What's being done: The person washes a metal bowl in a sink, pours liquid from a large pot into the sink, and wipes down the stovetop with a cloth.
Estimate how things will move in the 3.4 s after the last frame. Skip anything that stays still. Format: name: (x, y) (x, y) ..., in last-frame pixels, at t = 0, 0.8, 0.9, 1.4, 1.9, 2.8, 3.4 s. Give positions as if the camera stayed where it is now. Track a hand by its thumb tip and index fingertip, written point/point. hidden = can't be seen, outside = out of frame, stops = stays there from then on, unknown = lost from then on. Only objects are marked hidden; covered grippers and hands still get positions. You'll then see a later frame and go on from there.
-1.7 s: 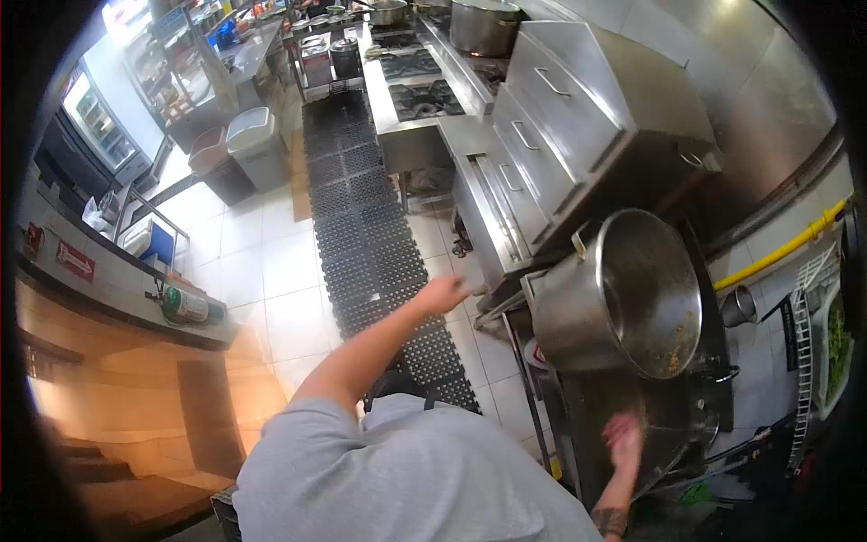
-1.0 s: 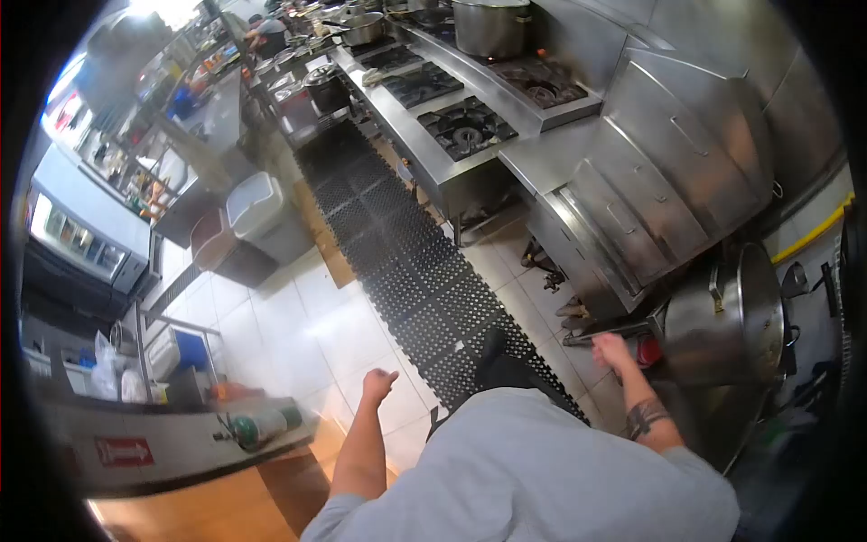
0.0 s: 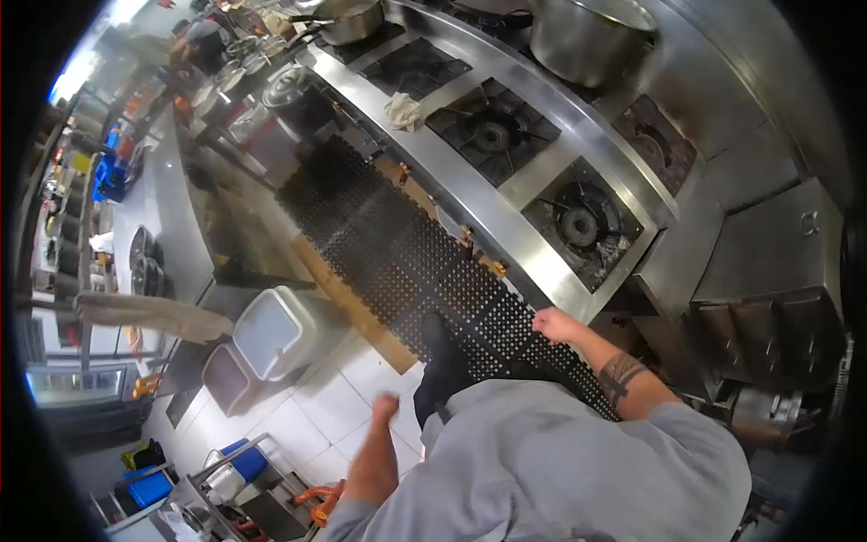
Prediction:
white cloth rag: (404, 111) (525, 221) (567, 256) (635, 120) (611, 104) (584, 149) (531, 218)
left hand: (396, 393)/(395, 394) (518, 227)/(516, 225) (549, 262)/(551, 255) (497, 166)/(482, 162) (494, 169)/(483, 162) (499, 169)/(485, 163) (536, 259)/(532, 242)
right hand: (533, 329)/(534, 334) (545, 250)/(545, 244) (572, 242)/(571, 239) (625, 124)/(629, 113) (622, 100)/(621, 98) (606, 148)/(603, 145) (615, 363)/(615, 358)

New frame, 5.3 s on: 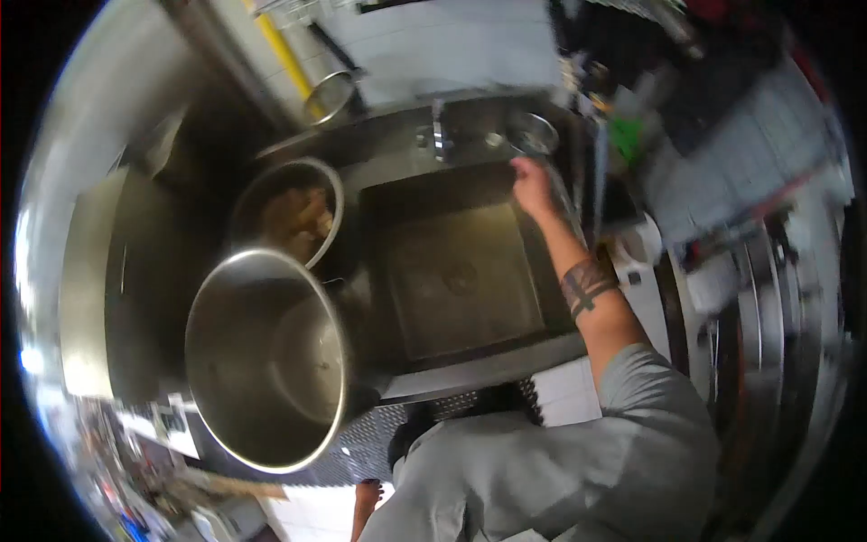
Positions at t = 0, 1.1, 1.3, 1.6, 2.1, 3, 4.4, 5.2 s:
green scouring pad: hidden (534, 109) (530, 105) (530, 177) (273, 291) (128, 379) (128, 346) (148, 357)
left hand: (372, 485)/(376, 487) (431, 521)/(435, 518) (430, 526)/(435, 521) (409, 535)/(414, 533) (319, 527)/(322, 525) (154, 442)/(150, 441) (157, 424)/(152, 421) (155, 423)/(153, 422)
right hand: (521, 178)/(515, 164) (530, 89)/(547, 80) (531, 89)/(542, 91) (544, 170)/(525, 159) (438, 470)/(434, 460) (124, 378)/(124, 371) (129, 345)/(130, 340) (154, 370)/(146, 358)

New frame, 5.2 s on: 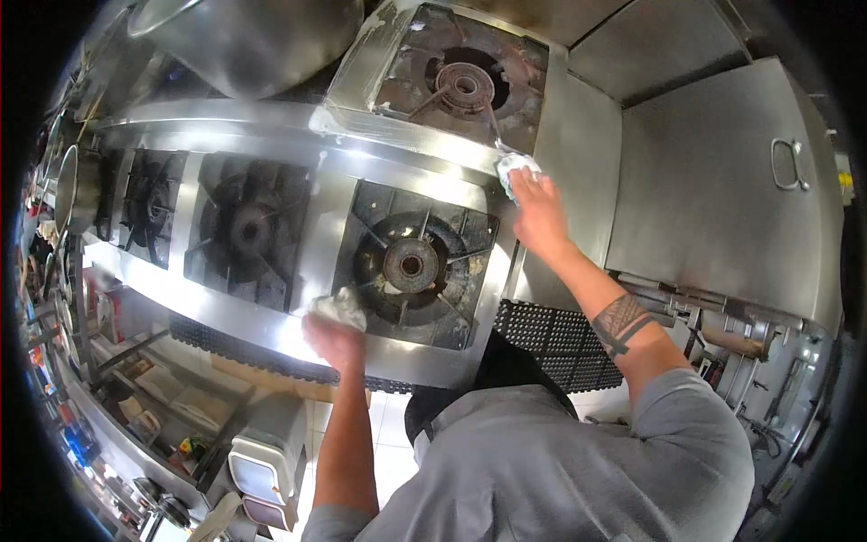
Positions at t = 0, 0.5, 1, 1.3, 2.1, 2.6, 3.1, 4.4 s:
green scouring pad: (518, 173) (534, 180) (562, 87) (548, 60) (481, 8) (557, 13) outside outside
right hand: (515, 209)/(507, 172) (536, 207)/(530, 175) (560, 115)/(558, 99) (551, 79)/(544, 60) (492, 26)/(495, 26) (566, 29)/(561, 16) outside outside

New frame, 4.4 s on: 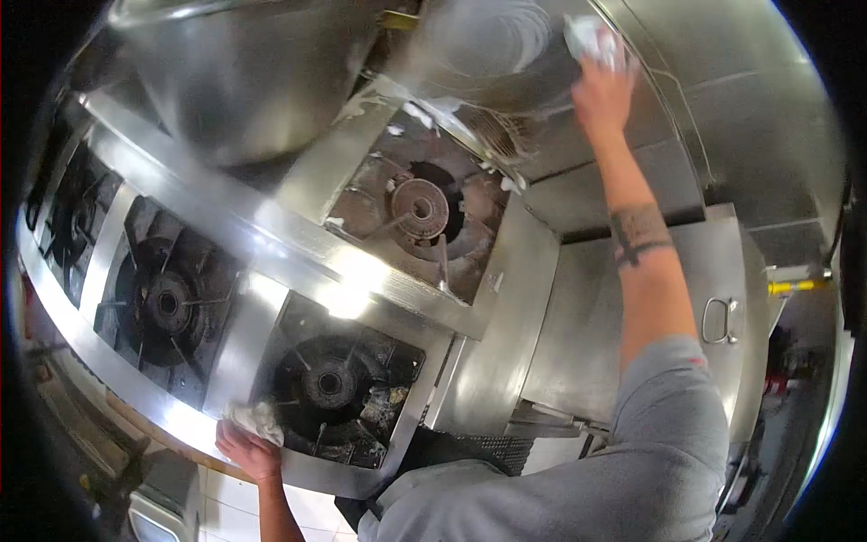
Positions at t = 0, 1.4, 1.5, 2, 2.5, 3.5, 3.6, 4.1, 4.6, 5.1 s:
green scouring pad: (591, 41) (388, 85) (390, 91) (326, 148) (349, 123) (329, 178) (349, 155) (376, 98) (354, 120) (368, 110)
right hand: (576, 76)/(569, 51) (401, 86)/(393, 80) (394, 85)/(388, 81) (351, 157)/(336, 148) (360, 149)/(342, 135) (348, 186)/(344, 182) (355, 176)/(356, 170) (376, 113)/(378, 108) (369, 134)/(352, 118) (372, 133)/(358, 116)

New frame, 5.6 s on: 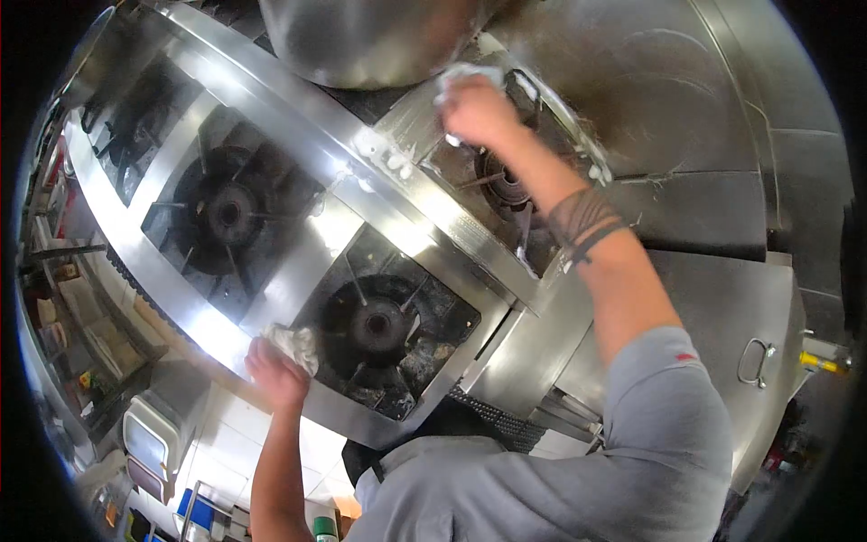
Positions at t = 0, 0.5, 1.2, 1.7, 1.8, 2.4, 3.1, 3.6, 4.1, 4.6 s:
green scouring pad: (462, 81) (487, 62) (514, 254) (515, 269) (532, 293) (549, 300) (581, 252) (586, 239) (599, 217) (600, 209)
right hand: (449, 113)/(451, 111) (486, 75)/(486, 69) (483, 281)/(488, 257) (485, 290)/(492, 262) (502, 311)/(514, 281) (538, 317)/(538, 298) (575, 268)/(575, 245) (581, 258)/(579, 234) (588, 237)/(588, 217) (597, 224)/(599, 207)

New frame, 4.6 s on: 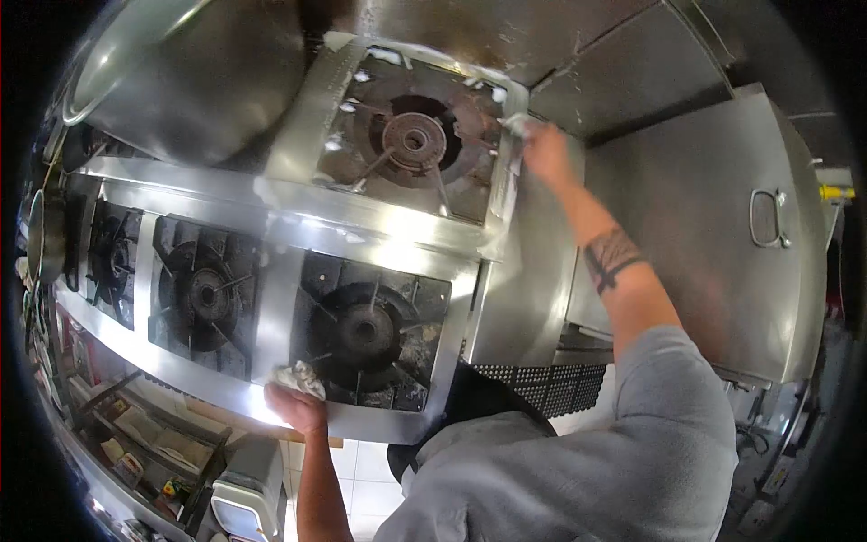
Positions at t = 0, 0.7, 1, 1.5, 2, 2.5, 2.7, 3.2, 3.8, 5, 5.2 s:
green scouring pad: (520, 127) (411, 47) (318, 51) (379, 213) (585, 408) (614, 465) (632, 453) (717, 366) hidden hidden hidden
left hand: (291, 387)/(271, 383) (290, 389)/(269, 381) (292, 391)/(269, 381) (290, 396)/(274, 390) (301, 407)/(282, 392) (559, 438)/(563, 426) (596, 430)/(594, 423) (616, 401)/(611, 396) (649, 427)/(643, 426) (663, 424)/(660, 422) (666, 425)/(661, 424)
right hand: (525, 144)/(519, 126) (415, 51)/(408, 39) (327, 66)/(321, 59) (382, 243)/(363, 226) (599, 407)/(598, 396) (618, 467)/(619, 463) (636, 456)/(637, 452) (722, 369)/(720, 363) (734, 254)/(734, 249) (715, 259)/(712, 260) (712, 266)/(707, 266)

